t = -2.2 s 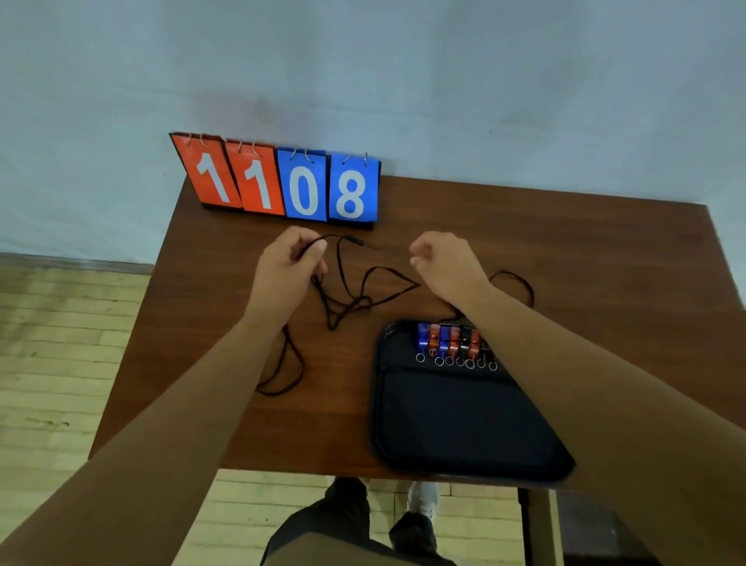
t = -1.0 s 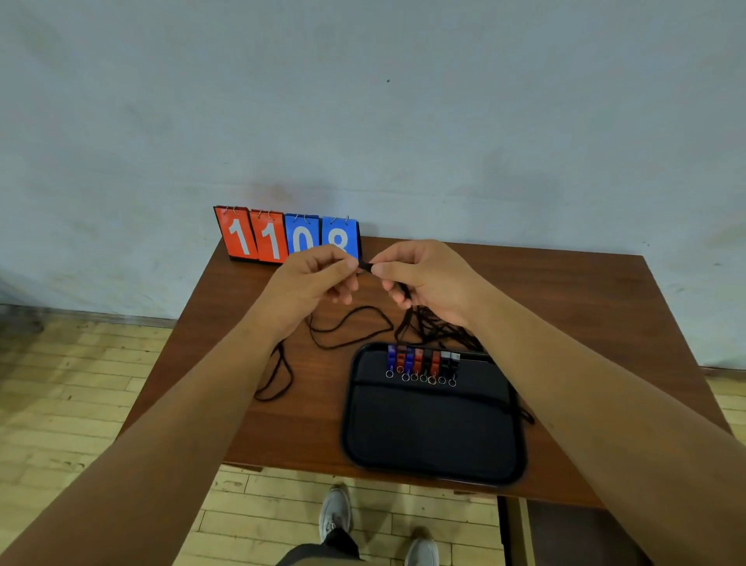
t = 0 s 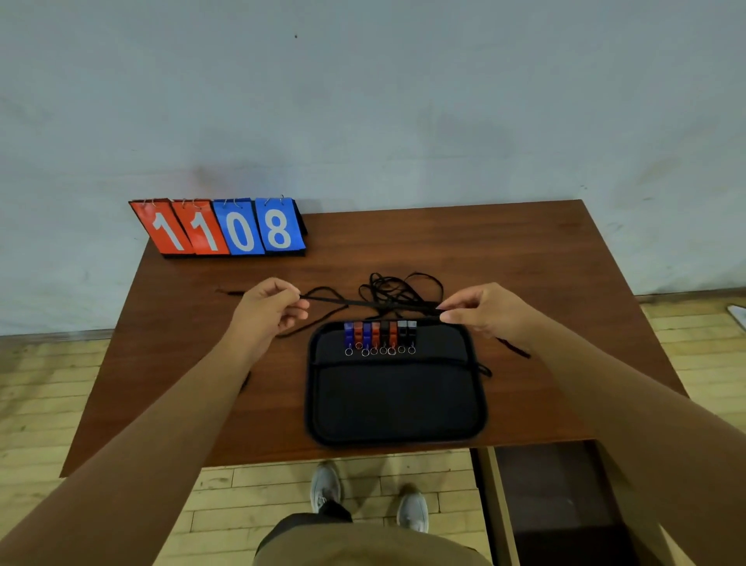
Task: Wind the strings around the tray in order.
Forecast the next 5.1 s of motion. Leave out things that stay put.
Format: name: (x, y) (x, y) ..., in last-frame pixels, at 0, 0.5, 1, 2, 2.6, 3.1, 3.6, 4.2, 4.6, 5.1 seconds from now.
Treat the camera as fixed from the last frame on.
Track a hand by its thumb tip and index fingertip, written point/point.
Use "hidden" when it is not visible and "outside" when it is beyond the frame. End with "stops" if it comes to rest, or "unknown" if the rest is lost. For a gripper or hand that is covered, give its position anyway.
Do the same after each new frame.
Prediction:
black lanyard string: (379, 306) (381, 349) (389, 364) (362, 359) hidden hidden hidden hidden hidden hidden
black lanyard string: (317, 299) (317, 299) (317, 299) (317, 299) (279, 312) (268, 255) (308, 264) (322, 245) (359, 315) (387, 365)
left hand: (295, 296)/(299, 295) (296, 350)/(300, 352) (311, 372)/(314, 368) (275, 320)/(279, 315) (268, 315)/(266, 310) (231, 266)/(237, 268) (248, 243)/(252, 240) (285, 232)/(294, 228) (306, 310)/(310, 309) (312, 361)/(314, 363)
right hand: (444, 314)/(440, 314) (467, 346)/(458, 348) (470, 364)/(465, 365) (352, 299)/(351, 296) (297, 315)/(297, 312) (318, 246)/(317, 250) (376, 287)/(370, 289) (344, 257)/(333, 270) (414, 312)/(408, 319) (465, 366)/(455, 367)

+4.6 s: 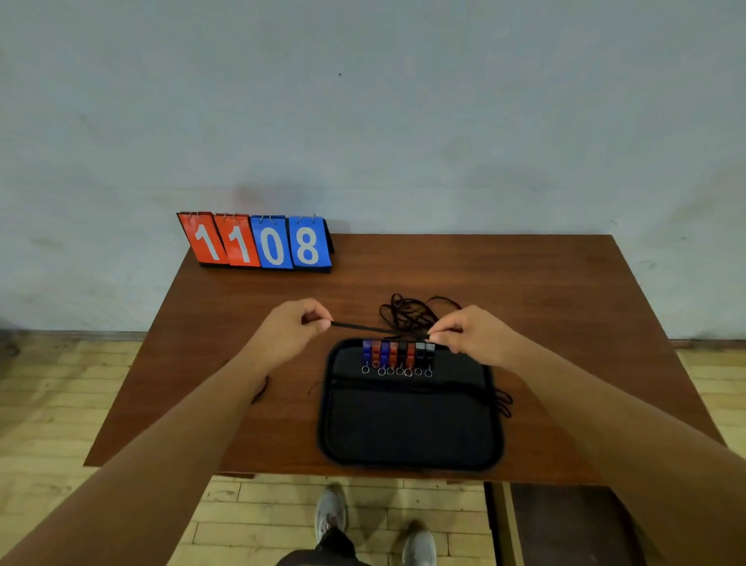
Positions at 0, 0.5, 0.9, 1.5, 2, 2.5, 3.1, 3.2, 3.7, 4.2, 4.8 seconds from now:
black lanyard string: (379, 330) (404, 384) (410, 392) (409, 388) (413, 383) hidden hidden hidden hidden hidden hidden
black lanyard string: (414, 314) (414, 314) (414, 314) (414, 314) (414, 314) (417, 313) (406, 279) (403, 270) (406, 218) (423, 199) (429, 196)
left hand: (329, 321)/(333, 321) (329, 374)/(331, 376) (333, 388)/(336, 385) (337, 387)/(338, 380) (371, 310)/(371, 311) (398, 311)/(401, 301) (405, 256)/(405, 259) (403, 242)/(404, 247) (398, 193)/(401, 196) (380, 186)/(373, 203) (363, 182)/(366, 203)
right hand: (433, 332)/(426, 338) (482, 393)/(473, 393) (489, 401)/(487, 401) (490, 397)/(486, 392) (469, 330)/(468, 328) (438, 323)/(443, 319) (414, 277)/(409, 274) (419, 263)/(413, 269) (418, 214)/(415, 224) (473, 200)/(467, 207) (494, 211)/(485, 213)

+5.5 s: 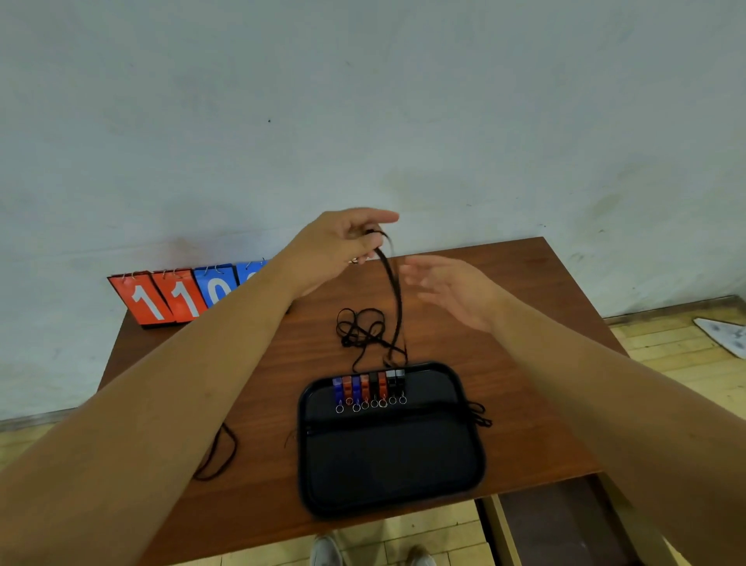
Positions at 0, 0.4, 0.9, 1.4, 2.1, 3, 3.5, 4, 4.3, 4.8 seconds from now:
black lanyard string: (394, 286) (389, 268) (382, 351) (381, 397) (382, 427) (389, 423) (374, 423) hidden hidden hidden
black lanyard string: (218, 453) (218, 453) (218, 453) (218, 453) (218, 453) (218, 453) (218, 453) (218, 453) (218, 453) (206, 418)
left hand: (377, 239)/(395, 222) (360, 248)/(362, 253) (336, 345)/(346, 347) (325, 398)/(329, 399) (306, 437)/(308, 438) (309, 436)/(308, 433) (268, 435)/(267, 431) (185, 438)/(188, 435) (193, 431)/(183, 424) (175, 418)/(173, 423)
right hand: (417, 282)/(403, 265) (398, 273)/(389, 287) (411, 353)/(412, 357) (423, 394)/(416, 393) (456, 420)/(453, 420) (470, 412)/(466, 410) (434, 389)/(434, 384) (270, 407)/(274, 396) (231, 427)/(244, 414) (247, 401)/(250, 401)

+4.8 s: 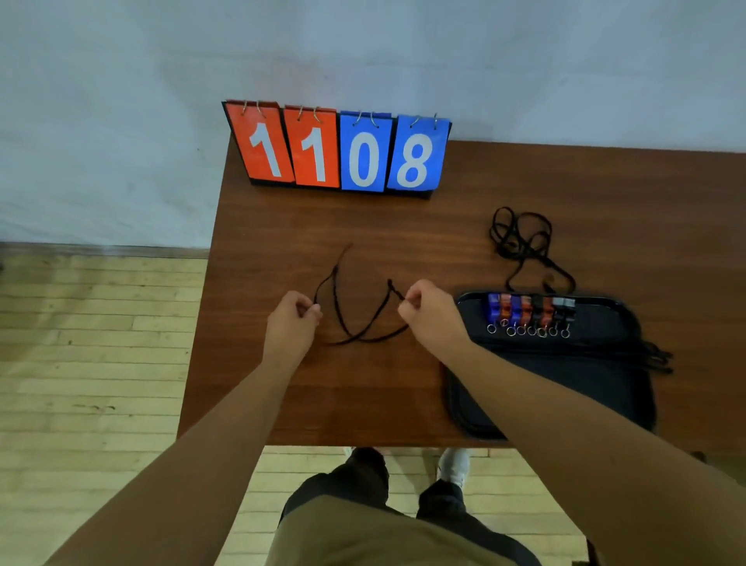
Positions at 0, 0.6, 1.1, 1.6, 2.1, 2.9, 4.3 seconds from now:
black lanyard string: (359, 315) (548, 291) (674, 339) (639, 374) (712, 455) (589, 366) (558, 361)
left hand: (314, 304)/(312, 309) (524, 248)/(523, 234) (553, 328)/(555, 349) (563, 327)/(564, 327) (637, 365)/(662, 362) (506, 342)/(510, 336) (456, 358)/(453, 352)
right hand: (404, 304)/(407, 304) (559, 237)/(566, 245) outside (684, 391)/(666, 392) (659, 418)/(626, 362) (660, 371)/(636, 371) (653, 369)/(644, 363)

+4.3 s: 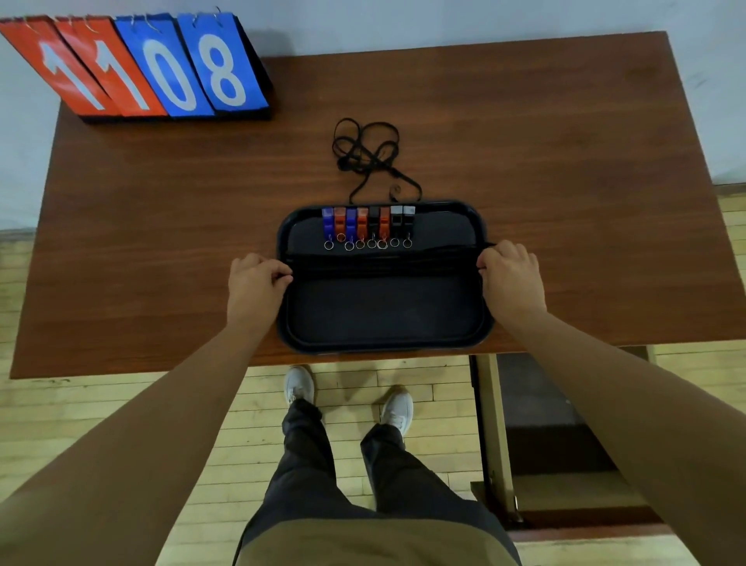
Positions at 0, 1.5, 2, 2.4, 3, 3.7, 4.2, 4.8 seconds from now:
black lanyard string: (373, 162) (377, 166) (376, 80) (397, 15) outside (454, 51) (306, 94) (291, 118)
left hand: (287, 276)/(286, 272) (352, 154)/(350, 151) (383, 76)/(393, 50) (313, 20)/(323, 36) outside/(342, 3) (447, 88)/(459, 93) outside (200, 87)/(211, 96)
right hand: (490, 269)/(485, 265) (423, 166)/(424, 171) (387, 38)/(385, 44) outside outside outside outside (376, 133)/(369, 134)

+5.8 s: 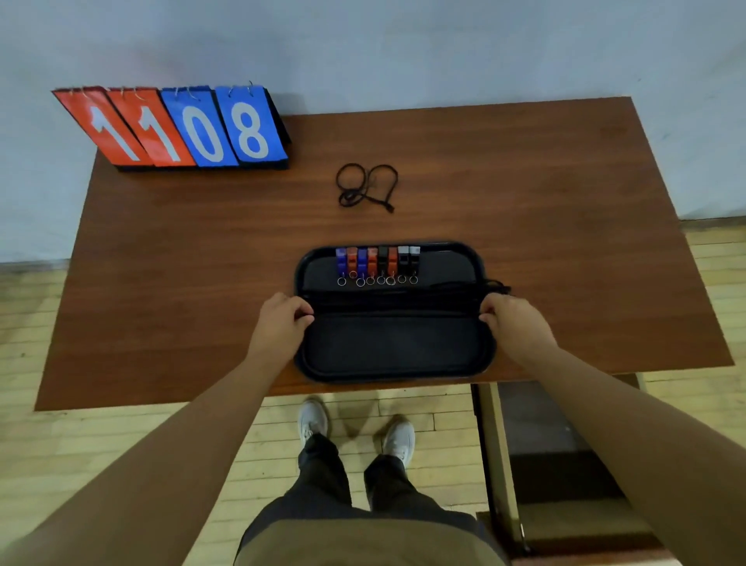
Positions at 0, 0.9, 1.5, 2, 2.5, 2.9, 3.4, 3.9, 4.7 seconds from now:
black lanyard string: (366, 187) (366, 187) (366, 187) (369, 191) (367, 150) (408, 123) (438, 188) (320, 209) (371, 315)
left hand: (308, 317)/(310, 314) (285, 274)/(283, 273) (336, 189)/(334, 186) (351, 204)/(351, 194) (338, 143)/(337, 146) (328, 95)/(327, 109) (417, 106)/(429, 102) (254, 188)/(273, 194) (281, 299)/(283, 303)
right hand: (487, 313)/(485, 316) (484, 265)/(484, 264) (406, 195)/(415, 185) (386, 206)/(387, 204) (414, 154)/(414, 157) (522, 134)/(509, 132) (463, 132)/(431, 143) (348, 210)/(342, 218) (471, 320)/(460, 315)

